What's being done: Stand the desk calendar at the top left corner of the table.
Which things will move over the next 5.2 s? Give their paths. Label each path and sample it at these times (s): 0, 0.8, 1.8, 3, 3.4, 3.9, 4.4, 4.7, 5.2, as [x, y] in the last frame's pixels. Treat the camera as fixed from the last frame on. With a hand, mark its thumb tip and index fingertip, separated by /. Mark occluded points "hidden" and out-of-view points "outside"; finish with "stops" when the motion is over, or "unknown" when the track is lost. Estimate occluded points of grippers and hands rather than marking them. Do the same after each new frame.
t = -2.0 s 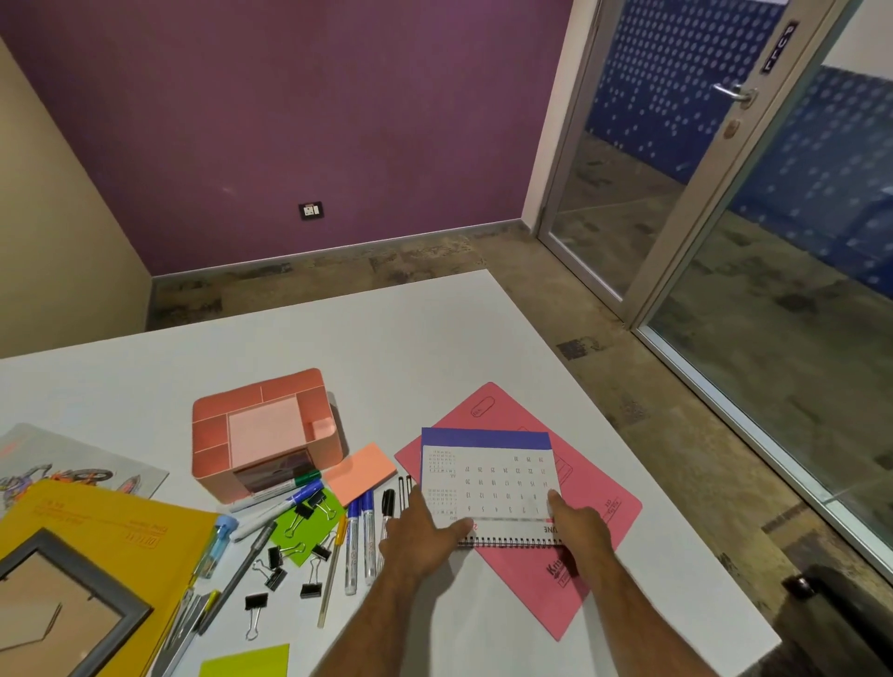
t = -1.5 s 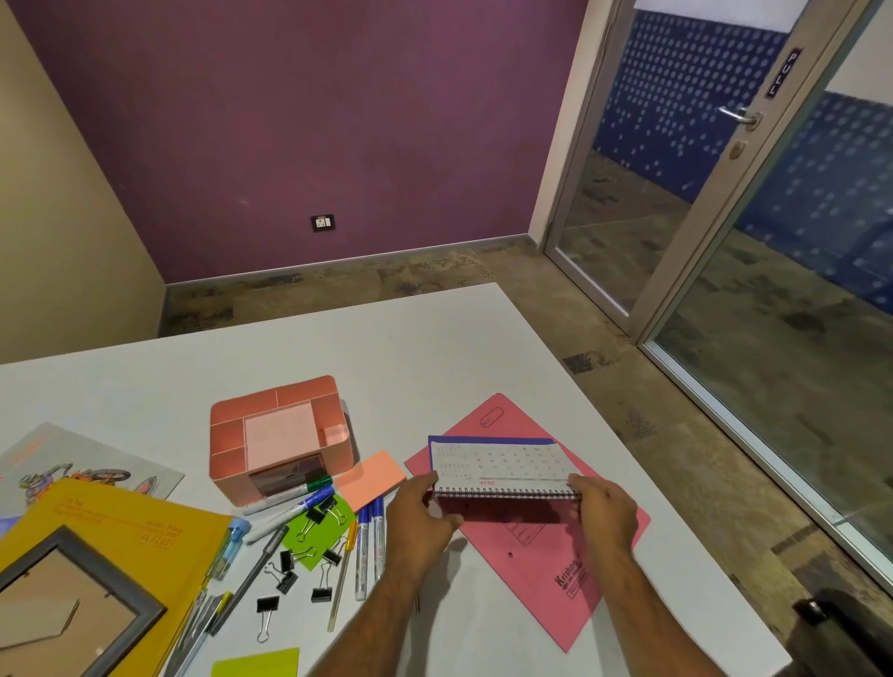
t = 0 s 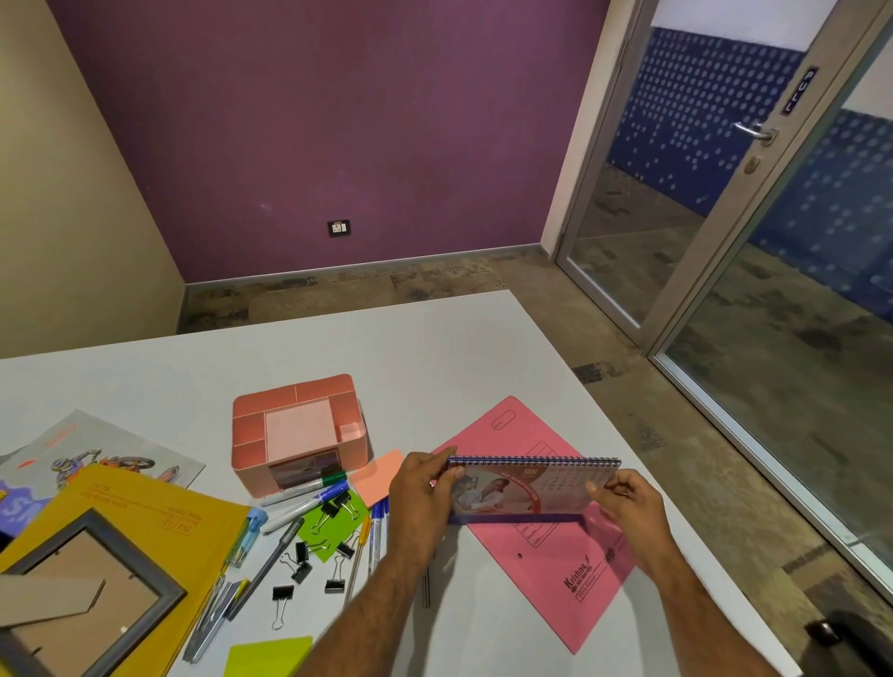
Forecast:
spiral desk calendar: [527, 490] [527, 503] [388, 404] outside outside outside [1, 373] outside outside
left hand: [452, 466]/[449, 444] [463, 511]/[438, 491] [303, 426]/[281, 410] outside outside outside outside outside outside
right hand: [587, 492]/[597, 489] [577, 520]/[574, 501] [450, 406]/[451, 381] [72, 327]/[74, 314] [72, 338]/[77, 327] [81, 358]/[84, 344] [94, 363]/[99, 338] [90, 359]/[102, 332] [61, 380]/[80, 352]

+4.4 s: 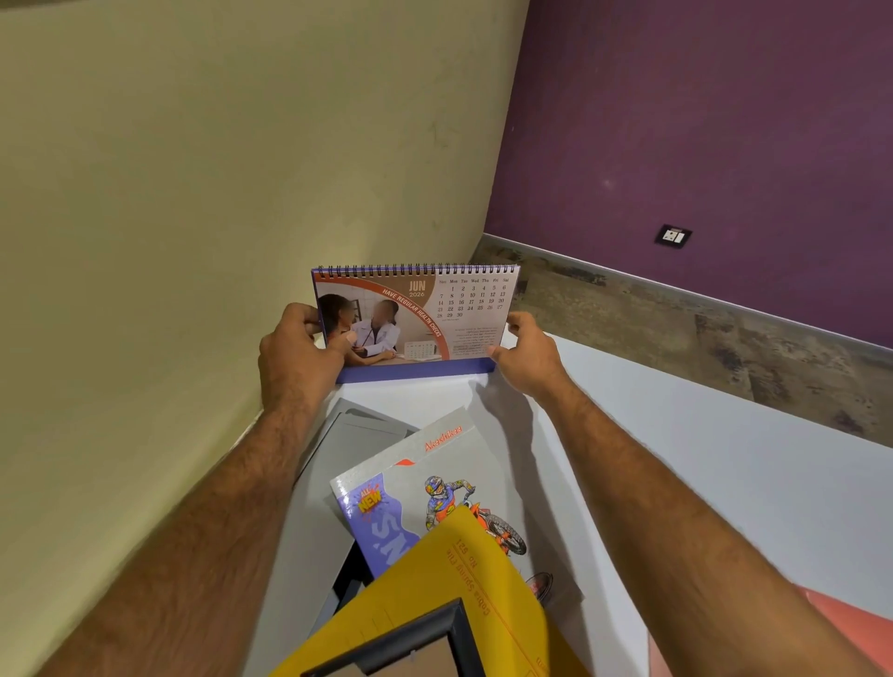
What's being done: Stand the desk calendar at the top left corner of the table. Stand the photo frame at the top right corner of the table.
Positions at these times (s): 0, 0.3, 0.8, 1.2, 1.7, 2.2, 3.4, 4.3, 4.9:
black photo frame: [402, 652] [402, 652] [402, 652] [402, 652] outside outside outside outside outside
left hand: [352, 331]/[322, 317] [344, 336]/[302, 319] [304, 376]/[254, 360] [308, 622]/[262, 605] outside outside outside outside outside
right hand: [492, 350]/[505, 318] [500, 352]/[521, 318] [516, 408]/[540, 368] outside outside outside outside unknown

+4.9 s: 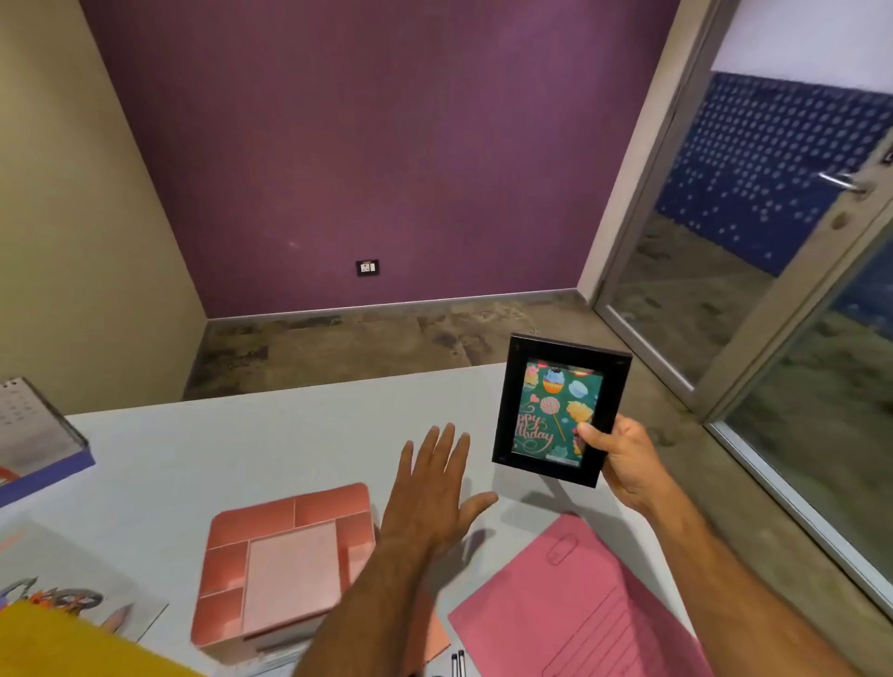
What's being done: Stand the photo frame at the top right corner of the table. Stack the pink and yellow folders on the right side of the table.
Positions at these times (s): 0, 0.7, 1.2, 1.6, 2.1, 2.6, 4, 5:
black photo frame: [558, 410] [564, 368] stops
pink folder: [579, 621] [579, 621] [579, 621] [579, 621] [579, 621] [579, 621] [596, 661] [418, 596]
left hand: [492, 486]/[464, 428] [517, 474]/[492, 435] [515, 473]/[491, 436] [514, 473]/[490, 437] [515, 474]/[490, 436] [498, 486]/[475, 461] outside/[552, 668] outside/[212, 639]
right hand: [578, 435]/[575, 416] [577, 381]/[574, 372] [580, 378]/[578, 371] [576, 380]/[575, 370] [585, 373]/[586, 376] [599, 400]/[613, 404] outside/[672, 662] outside/[445, 634]

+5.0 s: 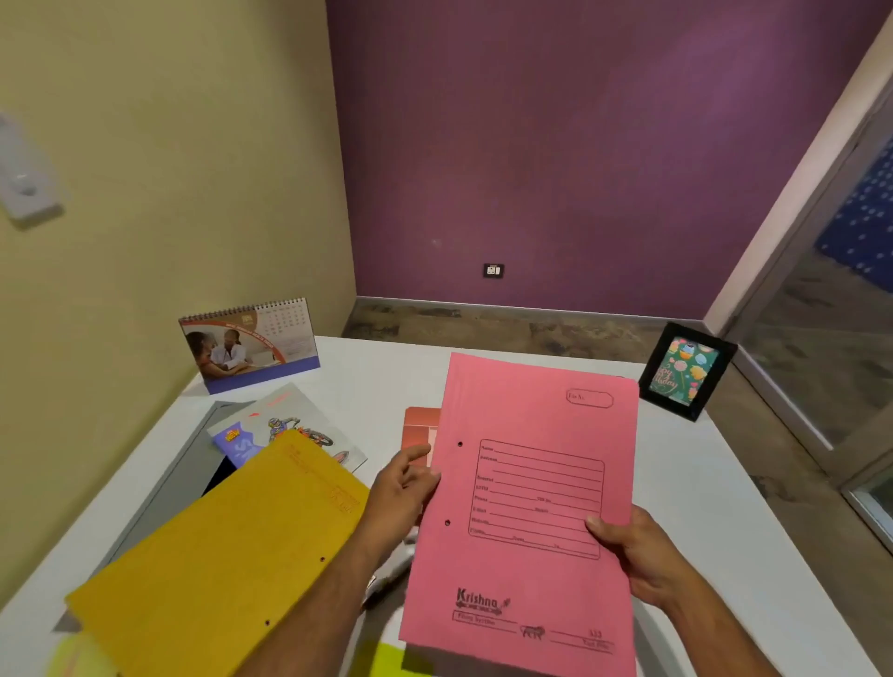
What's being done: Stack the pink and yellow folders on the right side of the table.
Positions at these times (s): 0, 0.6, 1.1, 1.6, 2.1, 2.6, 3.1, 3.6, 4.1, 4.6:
pink folder: [530, 510] [511, 504] [503, 503] [432, 492] [321, 464] [343, 430] [404, 375] [412, 363] [422, 360] [382, 408]
yellow folder: [223, 565] [223, 565] [266, 552] [235, 505] [287, 448] [290, 468] [313, 409] [261, 348] [288, 402] [345, 388]
left hand: [438, 473]/[434, 450] [193, 582]/[146, 517] [146, 542]/[149, 539] [193, 398]/[217, 402] [241, 334]/[289, 314] [188, 253]/[198, 256] [99, 401]/[131, 422] [265, 389]/[279, 395] [277, 406]/[290, 397] [284, 373]/[275, 359]
right hand: [576, 531]/[569, 504] [549, 527]/[540, 503] [533, 527]/[528, 504] [469, 492]/[463, 475] [381, 416]/[374, 413] [400, 389]/[388, 378] [459, 352]/[457, 339] [449, 355]/[448, 343] [467, 361]/[459, 347] [437, 380]/[476, 358]

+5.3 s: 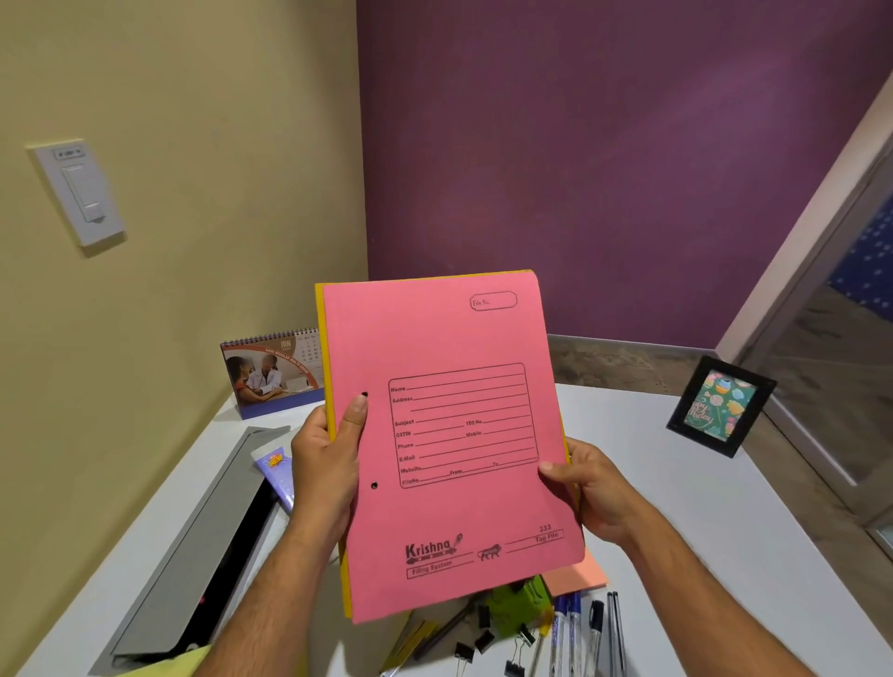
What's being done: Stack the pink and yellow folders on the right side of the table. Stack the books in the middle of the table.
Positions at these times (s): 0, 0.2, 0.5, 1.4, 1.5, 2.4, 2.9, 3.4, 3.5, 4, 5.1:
pink folder: [452, 440] [469, 441] [525, 434] [659, 422] [652, 423] [622, 448] stops
yellow folder: [444, 437] [462, 438] [520, 432] [655, 423] [648, 424] [618, 449] stops
grey motorbike notebook: [279, 468] [279, 468] [279, 468] [279, 468] [279, 468] [279, 468] [279, 468] [279, 468] [279, 468] [279, 468] [315, 415]
left hand: [365, 394]/[370, 402] [389, 393]/[395, 400] [454, 418]/[453, 414] [613, 432]/[599, 430] [610, 432]/[594, 430] [587, 449]/[570, 440] [613, 435]/[581, 397] [490, 409]/[446, 376] [449, 414]/[404, 383] [326, 452]/[280, 454] [307, 474]/[297, 455]
right hand: [536, 472]/[520, 450] [552, 485]/[535, 461] [599, 483]/[588, 460] [720, 448]/[715, 436] [712, 448]/[707, 437] [673, 468]/[684, 468] [653, 432]/[680, 423] [534, 396]/[565, 375] [496, 399]/[527, 373] [373, 433]/[401, 406] [363, 453]/[388, 440]

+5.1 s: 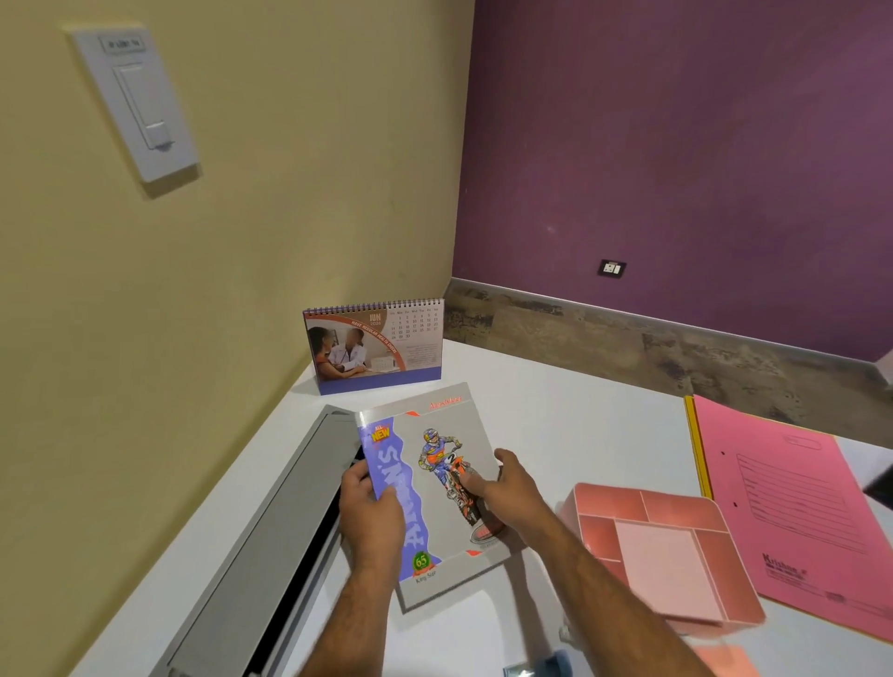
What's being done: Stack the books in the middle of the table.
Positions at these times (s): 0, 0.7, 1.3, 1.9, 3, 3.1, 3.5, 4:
grey motorbike notebook: [435, 489] [450, 513] [485, 575] [484, 640] outside outside outside [477, 649]
left hand: [391, 491]/[382, 467] [391, 515]/[380, 493] outside/[207, 663] outside outside outside outside outside/[297, 588]
right hand: [460, 476]/[488, 457] [497, 518]/[494, 494] [537, 604]/[537, 573] [537, 674]/[540, 650] outside outside outside outside/[513, 641]

